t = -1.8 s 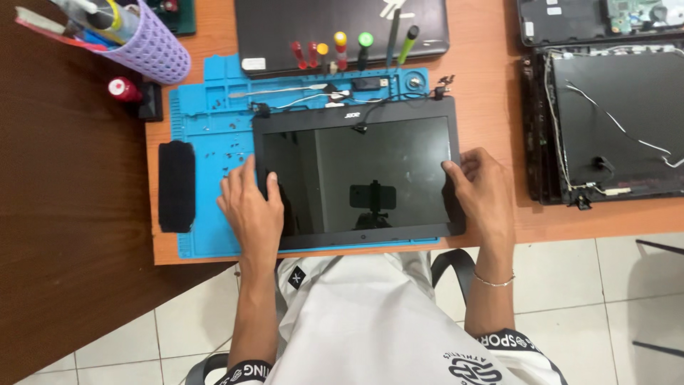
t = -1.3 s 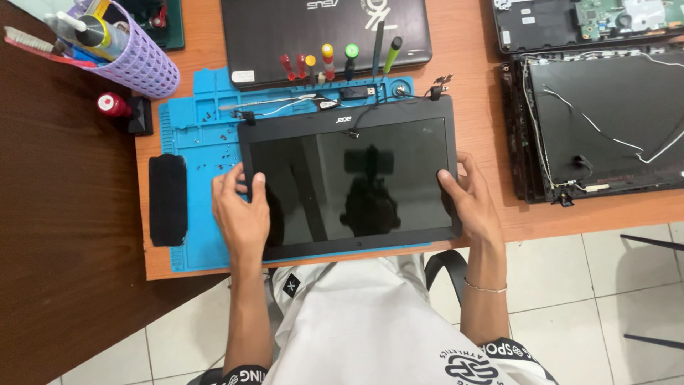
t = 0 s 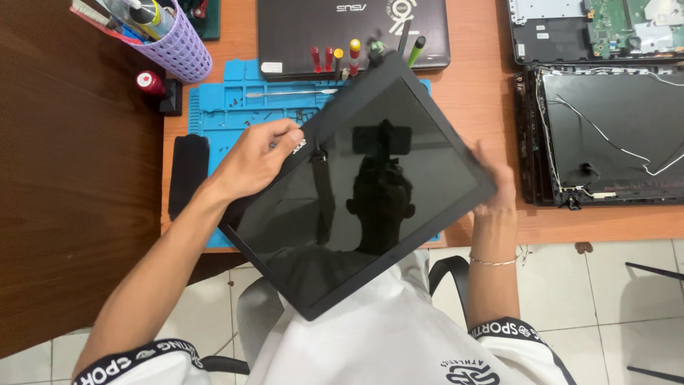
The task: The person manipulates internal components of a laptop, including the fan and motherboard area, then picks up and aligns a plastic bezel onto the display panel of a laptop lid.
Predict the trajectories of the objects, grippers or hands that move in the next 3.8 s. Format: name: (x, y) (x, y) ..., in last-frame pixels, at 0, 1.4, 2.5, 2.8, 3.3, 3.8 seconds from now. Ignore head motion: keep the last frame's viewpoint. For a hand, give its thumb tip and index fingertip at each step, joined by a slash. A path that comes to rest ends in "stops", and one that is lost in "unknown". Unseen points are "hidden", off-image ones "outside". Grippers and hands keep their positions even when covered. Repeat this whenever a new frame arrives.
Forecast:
black Acer laptop lid with screen and bezel: (356, 184) (371, 167) (352, 168) (363, 171) (366, 159) (361, 155)
left hand: (300, 134)/(294, 148) (282, 77)/(280, 60) (236, 166)/(247, 174) (262, 180)/(267, 179) (277, 168)/(270, 168) (273, 165)/(266, 169)
right hand: (484, 136)/(451, 133) (436, 136)/(422, 113) (456, 170)/(444, 158) (454, 161)/(449, 147) (451, 141)/(462, 122) (439, 136)/(454, 117)

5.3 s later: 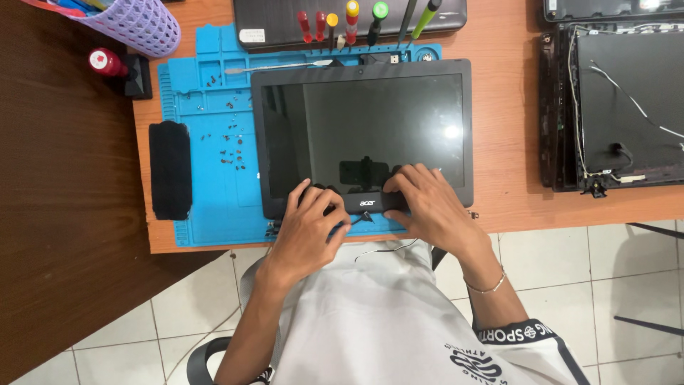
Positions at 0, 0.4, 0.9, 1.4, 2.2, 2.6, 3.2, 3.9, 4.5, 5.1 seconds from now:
left hand: (348, 227)/(344, 226) (357, 216)/(354, 188) (356, 212)/(352, 191) (354, 211)/(351, 197) (360, 220)/(354, 193) (357, 217)/(351, 197) (335, 219)/(324, 198) (324, 226)/(312, 201) (324, 222)/(310, 201) (313, 226)/(302, 204)
right hand: (389, 221)/(391, 191) (390, 217)/(390, 191) (388, 215)/(386, 191) (387, 222)/(385, 194) (388, 220)/(389, 197) (372, 225)/(370, 197) (359, 224)/(366, 196) (350, 225)/(355, 199) (335, 225)/(343, 200) (328, 229)/(336, 204)

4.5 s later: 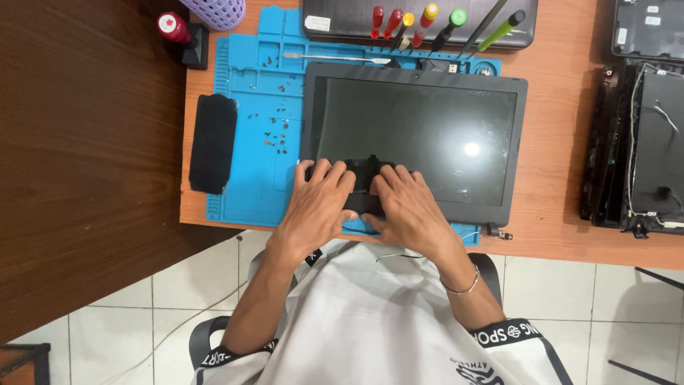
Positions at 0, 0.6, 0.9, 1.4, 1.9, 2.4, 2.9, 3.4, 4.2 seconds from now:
left hand: (357, 215)/(348, 192) (345, 218)/(338, 194) (344, 217)/(341, 193) (345, 215)/(344, 194) (334, 217)/(325, 193) (322, 216)/(319, 192) (298, 220)/(310, 191) (291, 218)/(307, 192) (306, 185)/(295, 155)
right hand: (367, 221)/(380, 197) (359, 223)/(372, 200) (354, 221)/(364, 198) (354, 223)/(362, 201) (356, 221)/(363, 199) (339, 221)/(345, 194) (344, 218)/(344, 193) (328, 220)/(331, 193) (328, 218)/(330, 192)

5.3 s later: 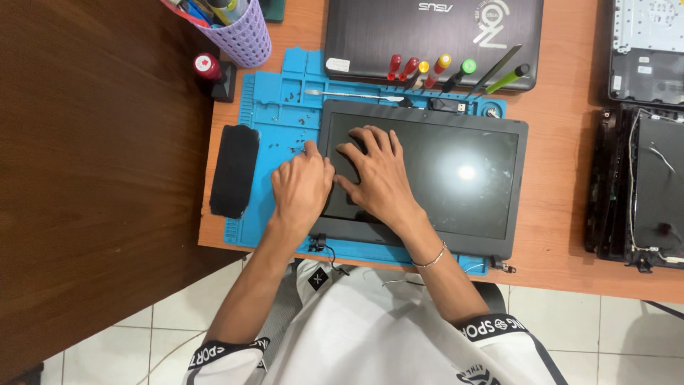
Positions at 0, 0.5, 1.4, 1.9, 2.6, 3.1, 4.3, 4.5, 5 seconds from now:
left hand: (327, 160)/(313, 160) (327, 148)/(313, 149) (319, 137)/(312, 131) (321, 134)/(314, 132) (329, 124)/(317, 133) (331, 125)/(313, 130) (322, 121)/(318, 122) (319, 120)/(318, 122) (333, 118)/(315, 113)
right hand: (341, 181)/(340, 149) (338, 181)/(339, 149) (339, 184)/(347, 141) (340, 185)/(348, 141) (341, 185)/(348, 141) (345, 180)/(350, 141) (359, 121)/(361, 104) stops

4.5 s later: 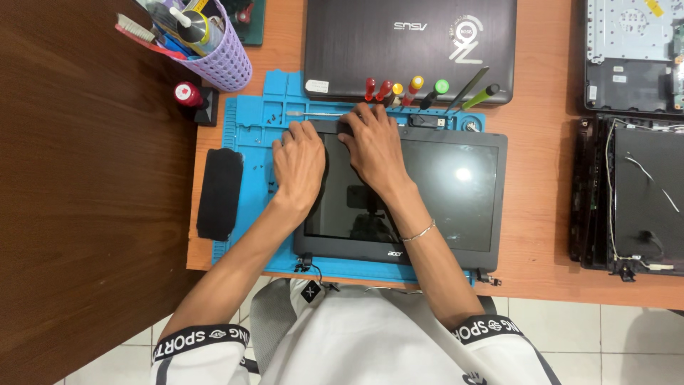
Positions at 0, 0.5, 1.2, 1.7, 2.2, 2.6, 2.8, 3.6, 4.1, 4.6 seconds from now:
left hand: (305, 138)/(304, 140) (318, 135)/(300, 132) (303, 144)/(299, 127) (315, 135)/(299, 126) (307, 145)/(314, 120) (303, 147)/(315, 121) (303, 148)/(316, 125) (314, 141)/(319, 121) (315, 136)/(323, 117) (319, 135)/(323, 119)
right hand: (343, 137)/(345, 122) (343, 136)/(345, 123) (342, 137)/(343, 123) (343, 137)/(345, 122) (344, 133)/(346, 122) (349, 138)/(352, 121) (349, 136)/(353, 121) (355, 137)/(359, 120) stops

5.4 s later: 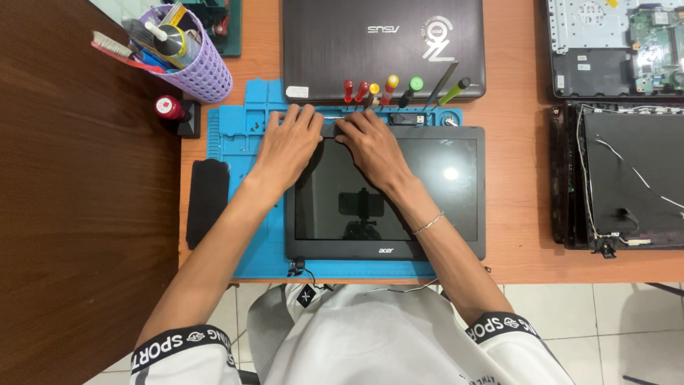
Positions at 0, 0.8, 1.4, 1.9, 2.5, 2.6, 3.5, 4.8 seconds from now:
left hand: (318, 138)/(314, 124) (333, 139)/(326, 125) (335, 135)/(337, 125) (344, 137)/(336, 122) (353, 138)/(345, 123) (351, 139)/(344, 124) (368, 135)/(367, 123) (377, 147)/(376, 129)
right hand: (340, 139)/(340, 123) (370, 139)/(369, 127) (370, 141)/(368, 124) (371, 139)/(371, 125) (384, 140)/(381, 121) (399, 141)/(395, 120) (407, 141)/(406, 122) (413, 147)/(416, 131)

